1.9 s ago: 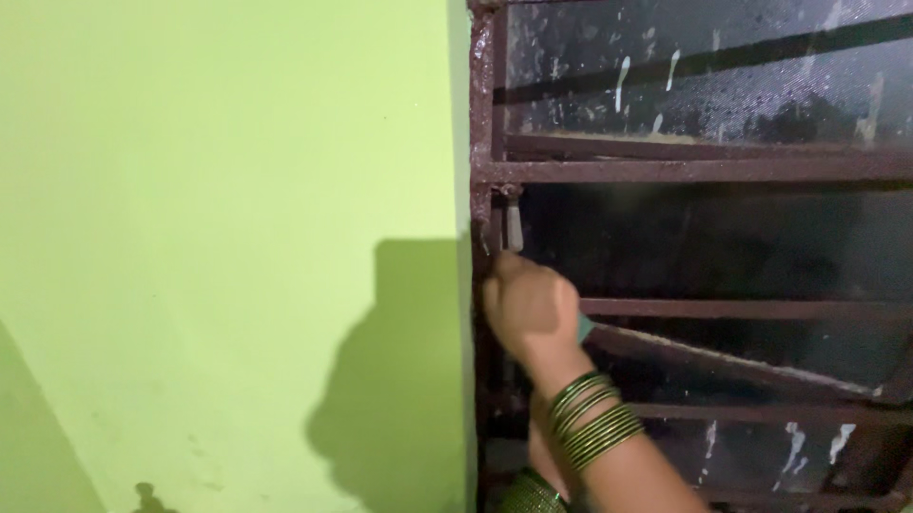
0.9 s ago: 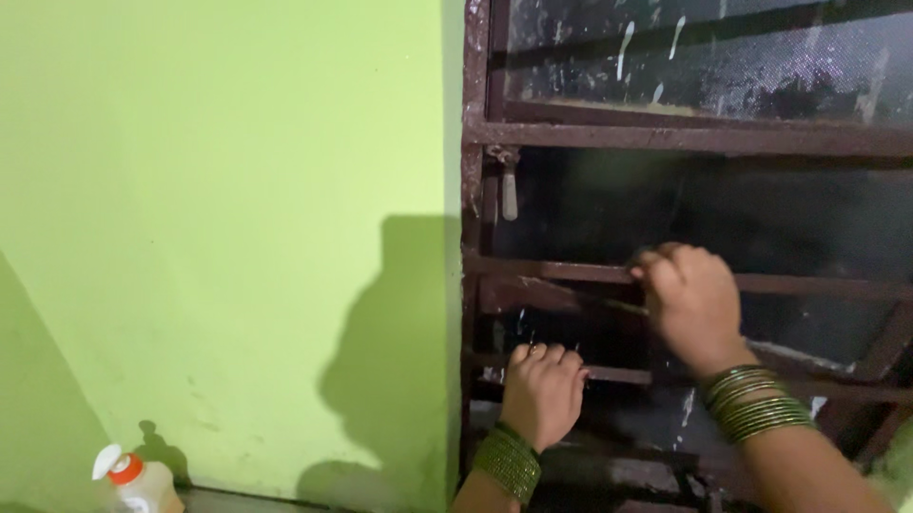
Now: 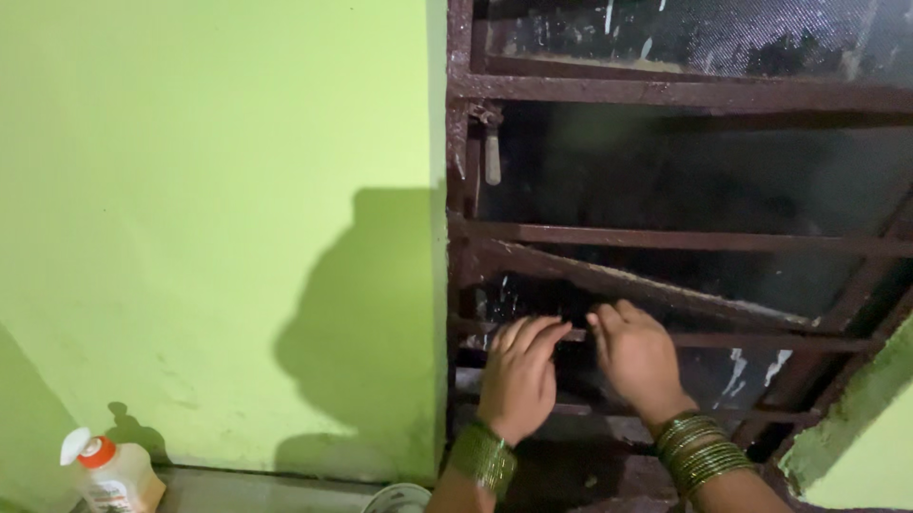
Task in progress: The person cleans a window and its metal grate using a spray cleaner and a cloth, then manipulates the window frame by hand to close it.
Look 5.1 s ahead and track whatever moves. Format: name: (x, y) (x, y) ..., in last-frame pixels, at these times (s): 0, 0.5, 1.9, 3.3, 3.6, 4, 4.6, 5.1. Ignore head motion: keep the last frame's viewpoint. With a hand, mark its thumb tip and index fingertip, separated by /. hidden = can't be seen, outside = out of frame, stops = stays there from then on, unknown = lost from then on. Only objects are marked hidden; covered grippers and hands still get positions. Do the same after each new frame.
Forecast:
green cloth: (593, 322) (472, 296) (650, 357) (520, 393) (584, 404) (595, 411) stops
left hand: (544, 355)/(559, 324) (465, 383)/(470, 357) (466, 406)/(477, 384) (434, 415)/(441, 402) (471, 432)/(469, 420) (469, 407)/(464, 404) (466, 407)/(463, 401) (481, 418)/(473, 409)
right hand: (595, 316)/(605, 318) (475, 318)/(475, 309) (658, 373)/(652, 351) (527, 398)/(524, 398) (595, 422)/(585, 404) (615, 428)/(604, 403) (612, 422)/(603, 404) (614, 419)/(606, 403)

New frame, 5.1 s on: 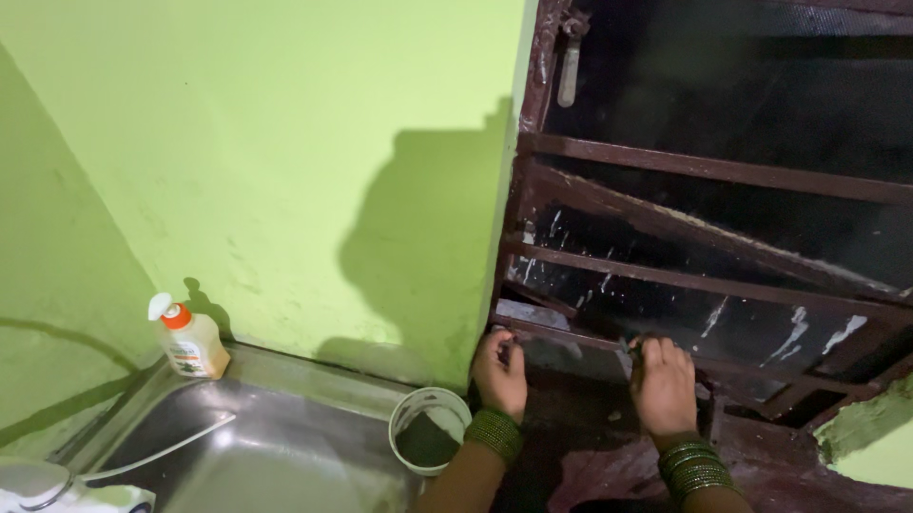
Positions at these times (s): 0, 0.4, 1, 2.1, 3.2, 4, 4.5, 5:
green cloth: (632, 352) (630, 356) (631, 358) (631, 359) (534, 389) (561, 405) (568, 406) (580, 404)
small red string: hidden hidden hidden (510, 331) (506, 329) (542, 346) (549, 351) (555, 345)
left hand: (514, 345)/(507, 335) (510, 351)/(504, 339) (500, 350)/(505, 342) (510, 355)/(498, 334) (499, 337)/(497, 332) (535, 348)/(537, 338) (546, 342)/(546, 340) (534, 341)/(541, 344)
right hand: (647, 365)/(642, 349) (643, 368)/(639, 350) (643, 365)/(641, 350) (639, 369)/(639, 346) (513, 339)/(507, 333) (565, 368)/(554, 365) (570, 372)/(560, 368) (580, 364)/(571, 363)

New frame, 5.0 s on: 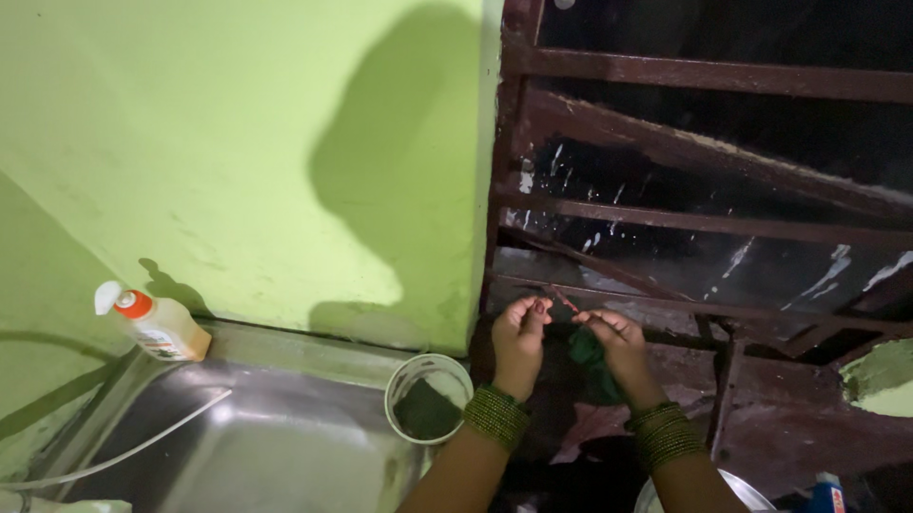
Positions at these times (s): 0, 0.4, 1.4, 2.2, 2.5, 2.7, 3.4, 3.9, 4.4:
green cloth: (591, 362) (590, 360) (569, 356) (571, 369) (609, 398) (638, 419) (759, 510) outside outside
small red string: (562, 302) (556, 322) (556, 300) (567, 306) (575, 319) (587, 349) (731, 426) (770, 457) (814, 503)
left hand: (538, 303)/(545, 304) (553, 325)/(556, 326) (532, 294)/(541, 298) (560, 305)/(561, 301) (578, 322)/(580, 321) (587, 343)/(590, 343) (723, 424)/(728, 413) (765, 454)/(775, 444) (807, 499)/(821, 490)
right hand: (590, 320)/(580, 318) (580, 324)/(577, 306) (571, 313)/(565, 313) (573, 323)/(569, 318) (559, 444)/(556, 441) (610, 420)/(607, 425) (788, 443)/(756, 438) (840, 506)/(806, 476) outside/(852, 500)

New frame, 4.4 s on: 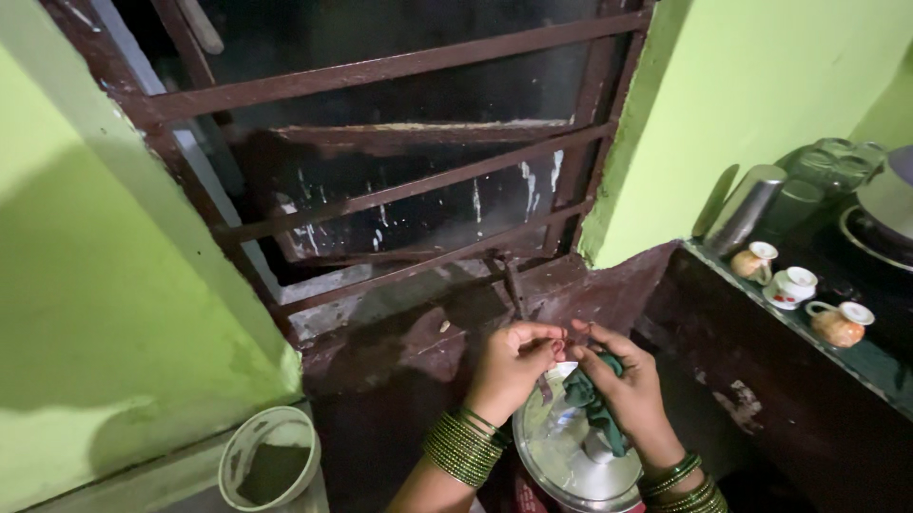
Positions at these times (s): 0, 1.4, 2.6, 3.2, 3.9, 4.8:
green cloth: (596, 396) (604, 386) (478, 337) (431, 319) (415, 237) (394, 188)
brown-framed glass window shutter: (414, 29) (414, 29) (414, 29) (414, 29) (414, 29) (375, 4)
small red string: (562, 345) (579, 336) (447, 306) (395, 309) (380, 217) (373, 166)
left hand: (554, 345)/(560, 334) (571, 339)/(576, 328) (441, 301)/(446, 296) (389, 307)/(391, 296) (364, 265)/(358, 251) (388, 273)/(370, 292)
right hand: (581, 355)/(581, 330) (602, 330)/(589, 337) (458, 317)/(460, 306) (413, 310)/(405, 300) (396, 224)/(403, 215) (379, 171)/(386, 164)

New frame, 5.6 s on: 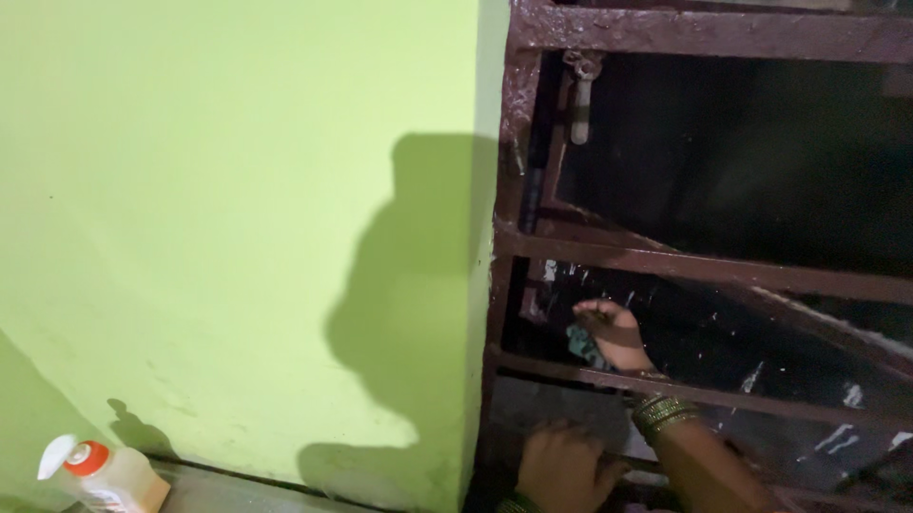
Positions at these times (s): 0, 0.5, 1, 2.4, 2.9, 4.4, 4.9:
green cloth: (585, 343) (638, 420) (743, 473) (799, 356) (776, 465) (534, 463) (551, 477)
brown-framed glass window shutter: (742, 178) (797, 190) (797, 190) (832, 203) (837, 288) stops
left hand: (623, 474)/(593, 461) (628, 470)/(599, 456) (628, 475)/(593, 462) (621, 470)/(589, 456) (617, 487)/(599, 450) outside outside
right hand: (578, 314)/(575, 309) (611, 393)/(608, 385) (740, 461)/(707, 429) (819, 338)/(828, 331) (789, 454)/(791, 432) (551, 488)/(535, 458) (574, 494)/(551, 478)

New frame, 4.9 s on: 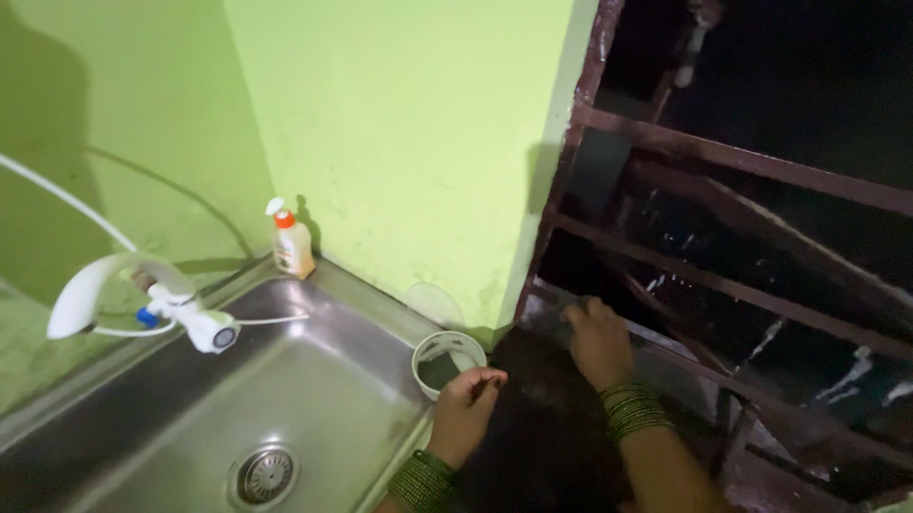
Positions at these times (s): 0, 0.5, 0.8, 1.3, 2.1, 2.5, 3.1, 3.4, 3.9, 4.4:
green cloth: (569, 316) (570, 312) (567, 314) (568, 319) (537, 294) (538, 320) (567, 309) (552, 299) (550, 334) (553, 313)
left hand: (497, 381)/(501, 375) (471, 424)/(478, 418) (460, 455)/(471, 450) (462, 510)/(470, 502) (526, 461)/(531, 452) (511, 434)/(519, 428) (503, 413)/(512, 408) (504, 403)/(512, 397) (507, 396)/(513, 388) (502, 402)/(509, 392)
right hand: (583, 331)/(569, 318) (574, 336)/(570, 321) (568, 331)/(567, 317) (576, 325)/(579, 299) (546, 301)/(556, 294) (539, 283)/(551, 298) (575, 315)/(584, 306) (562, 305)/(572, 303) (533, 306)/(539, 293) (549, 313)/(560, 308)

